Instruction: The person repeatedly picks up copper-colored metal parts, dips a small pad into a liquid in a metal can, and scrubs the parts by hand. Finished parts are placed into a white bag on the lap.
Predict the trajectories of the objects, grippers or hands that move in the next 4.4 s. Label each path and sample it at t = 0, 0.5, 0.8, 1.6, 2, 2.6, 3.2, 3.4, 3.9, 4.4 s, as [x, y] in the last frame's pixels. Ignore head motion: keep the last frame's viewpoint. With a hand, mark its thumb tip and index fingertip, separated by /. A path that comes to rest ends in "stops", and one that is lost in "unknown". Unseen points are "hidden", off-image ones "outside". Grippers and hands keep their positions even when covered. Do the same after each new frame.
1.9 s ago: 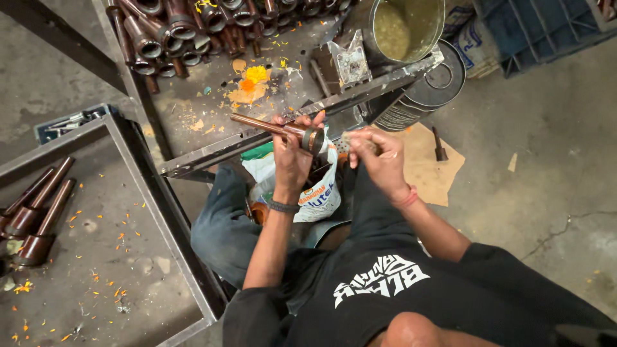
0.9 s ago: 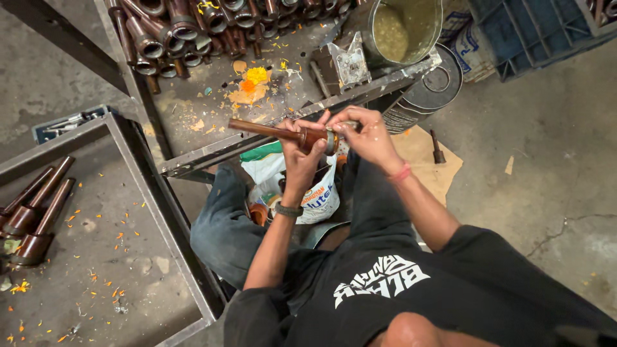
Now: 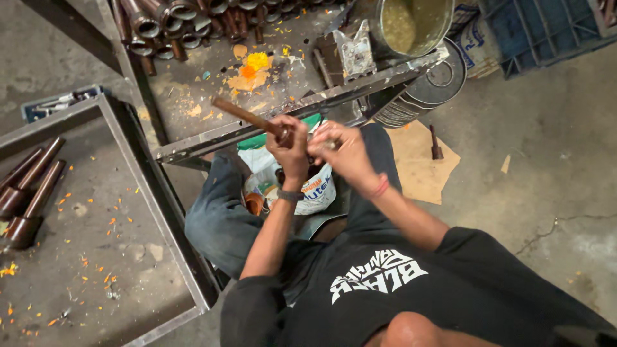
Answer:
copper-colored metal tube part: [262, 123] [248, 128] [249, 127] [251, 118] [247, 122] [265, 126] [266, 127] [260, 122] [330, 159] hidden
small scrubbing pad: [326, 146] [298, 144] [300, 142] [295, 139] [303, 131] [316, 117] [300, 136] [300, 151] [382, 164] [408, 165]
left hand: [302, 123]/[289, 121] [279, 118]/[276, 123] [282, 118]/[276, 125] [280, 123]/[266, 123] [275, 110]/[264, 119] [263, 114]/[271, 117] [248, 121]/[271, 114] [259, 118]/[268, 110] [325, 180]/[322, 171] [320, 166]/[320, 159]
right hand: [310, 147]/[312, 143] [301, 133]/[298, 131] [300, 140]/[296, 137] [294, 134]/[285, 130] [296, 149]/[286, 143] [306, 111]/[306, 107] [300, 143]/[299, 135] [300, 153]/[299, 148] [389, 162]/[384, 159] [414, 165]/[409, 162]

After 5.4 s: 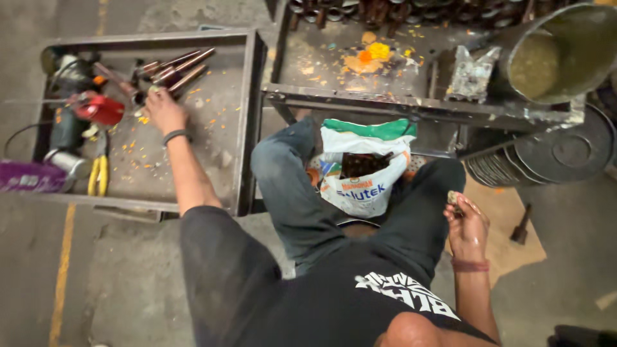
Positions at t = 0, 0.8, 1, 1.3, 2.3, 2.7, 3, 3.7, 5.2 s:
copper-colored metal tube part: [179, 83] [220, 116] [368, 82] [372, 103] [373, 103] [369, 102] [361, 95] [363, 92] [369, 95]
small scrubbing pad: [453, 199] [457, 193] [504, 147] [540, 64] [524, 56] [525, 42] [550, 41] hidden [388, 133]
left hand: [172, 86]/[154, 69] [261, 132]/[258, 124] [385, 117]/[379, 107] [389, 129]/[378, 121] [385, 120]/[376, 114] [379, 115]/[370, 109] [372, 104]/[363, 101] [360, 93]/[362, 88] [373, 107]/[373, 76]
right hand: [461, 199]/[457, 195] [461, 199]/[456, 187] [509, 151]/[508, 142] [551, 70]/[544, 57] [530, 46]/[525, 40] [529, 36]/[528, 29] [563, 45]/[562, 34] [532, 58]/[546, 57] [381, 130]/[379, 131]

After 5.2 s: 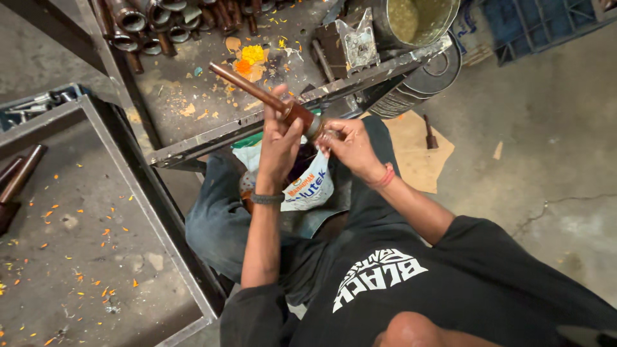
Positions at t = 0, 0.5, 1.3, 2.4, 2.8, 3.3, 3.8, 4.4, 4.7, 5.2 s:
copper-colored metal tube part: [275, 103] [269, 122] [288, 112] [267, 133] [283, 123] [285, 137] [266, 136] [268, 137] [276, 139] [273, 135]
small scrubbing pad: [326, 136] [318, 146] [329, 143] [310, 162] [331, 143] [321, 169] [318, 155] [314, 146] stops
left hand: [302, 120]/[281, 88] [297, 134]/[278, 115] [313, 136]/[295, 90] [268, 122]/[282, 131] [285, 124]/[301, 106] [297, 135]/[299, 140] [277, 129]/[279, 133] [287, 127]/[289, 135] [296, 130]/[297, 138] [280, 126]/[288, 126]
right hand: [318, 136]/[316, 138] [320, 149]/[321, 151] [332, 143]/[331, 145] [312, 167]/[315, 174] [328, 144]/[323, 141] [321, 177]/[319, 172] [328, 158]/[322, 148] [316, 140]/[317, 138] [325, 144]/[320, 138] [309, 149]/[311, 138]

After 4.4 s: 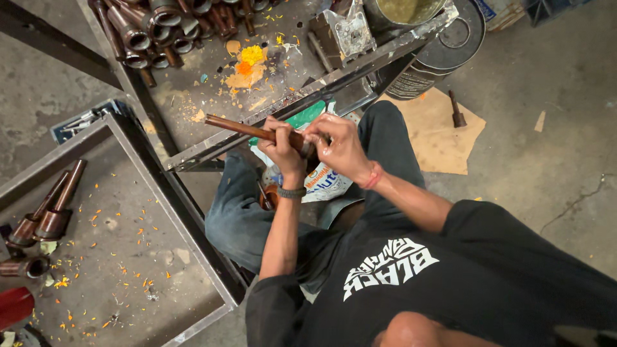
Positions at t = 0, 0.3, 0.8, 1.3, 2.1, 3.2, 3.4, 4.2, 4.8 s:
copper-colored metal tube part: [267, 135] [274, 136] [273, 132] [288, 108] [261, 115] [278, 112] [278, 108] [284, 102] [263, 124]
small scrubbing pad: [308, 140] [318, 137] [315, 138] [328, 128] hidden [316, 130] [319, 119] [327, 123] [320, 132]
left hand: [284, 123]/[287, 131] [293, 126]/[295, 133] [279, 123]/[287, 122] [329, 132]/[305, 98] [294, 112]/[284, 114] [285, 114]/[287, 108] [298, 113]/[290, 103] [313, 123]/[288, 111] [303, 126]/[287, 123]
right hand: [310, 134]/[310, 132] [321, 137]/[315, 132] [307, 143]/[307, 132] [328, 119]/[325, 120] [308, 140]/[309, 141] [316, 121]/[317, 117] [322, 120]/[316, 114] [326, 125]/[327, 118] [318, 134]/[314, 131]

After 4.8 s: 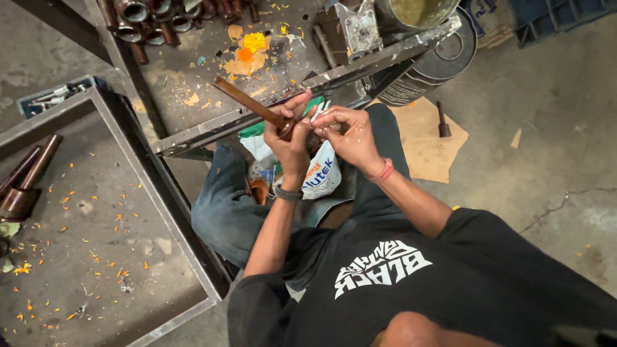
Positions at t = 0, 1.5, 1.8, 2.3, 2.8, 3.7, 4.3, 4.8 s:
small scrubbing pad: [322, 126] [408, 139] [417, 139] [416, 147] [420, 149] [380, 142] hidden hidden
left hand: [305, 119]/[289, 114] [311, 152]/[310, 140] [308, 144]/[306, 136] [319, 151]/[321, 130] [326, 169]/[327, 162] [65, 179]/[44, 166] [348, 161]/[350, 150] [357, 220]/[353, 216]
right hand: [319, 128]/[316, 125] [417, 137]/[419, 133] [424, 138]/[427, 135] [422, 144]/[424, 140] [426, 145]/[427, 141] [385, 139]/[382, 133] [374, 189]/[369, 184] [303, 258]/[289, 255]

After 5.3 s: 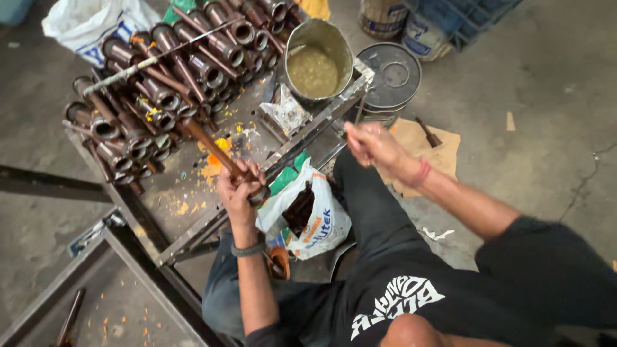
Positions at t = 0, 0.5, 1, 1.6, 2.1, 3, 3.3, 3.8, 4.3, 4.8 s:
copper-colored metal tube part: [227, 162] [215, 193] [209, 199] [208, 201] [207, 202] [197, 207] [190, 222] [212, 201] [216, 197] [218, 208]
small scrubbing pad: [347, 129] [301, 68] [292, 75] [302, 70] [278, 114] [233, 199] [241, 198] [254, 195] [265, 193] [271, 201]
left hand: [255, 188]/[244, 174] [241, 207]/[227, 194] [231, 210]/[221, 197] [226, 211]/[219, 198] [227, 209]/[219, 197] [216, 202]/[206, 192] [205, 203]/[203, 206] [218, 191]/[223, 186] [249, 197]/[230, 179] [239, 202]/[229, 194]
right hand: [349, 131]/[355, 146] [309, 72]/[300, 69] [291, 71]/[283, 71] [301, 72]/[295, 66] [313, 24]/[301, 25] [239, 202]/[233, 199] [239, 209]/[234, 207] [242, 213]/[235, 212] [265, 199]/[268, 197] [271, 203]/[274, 206]

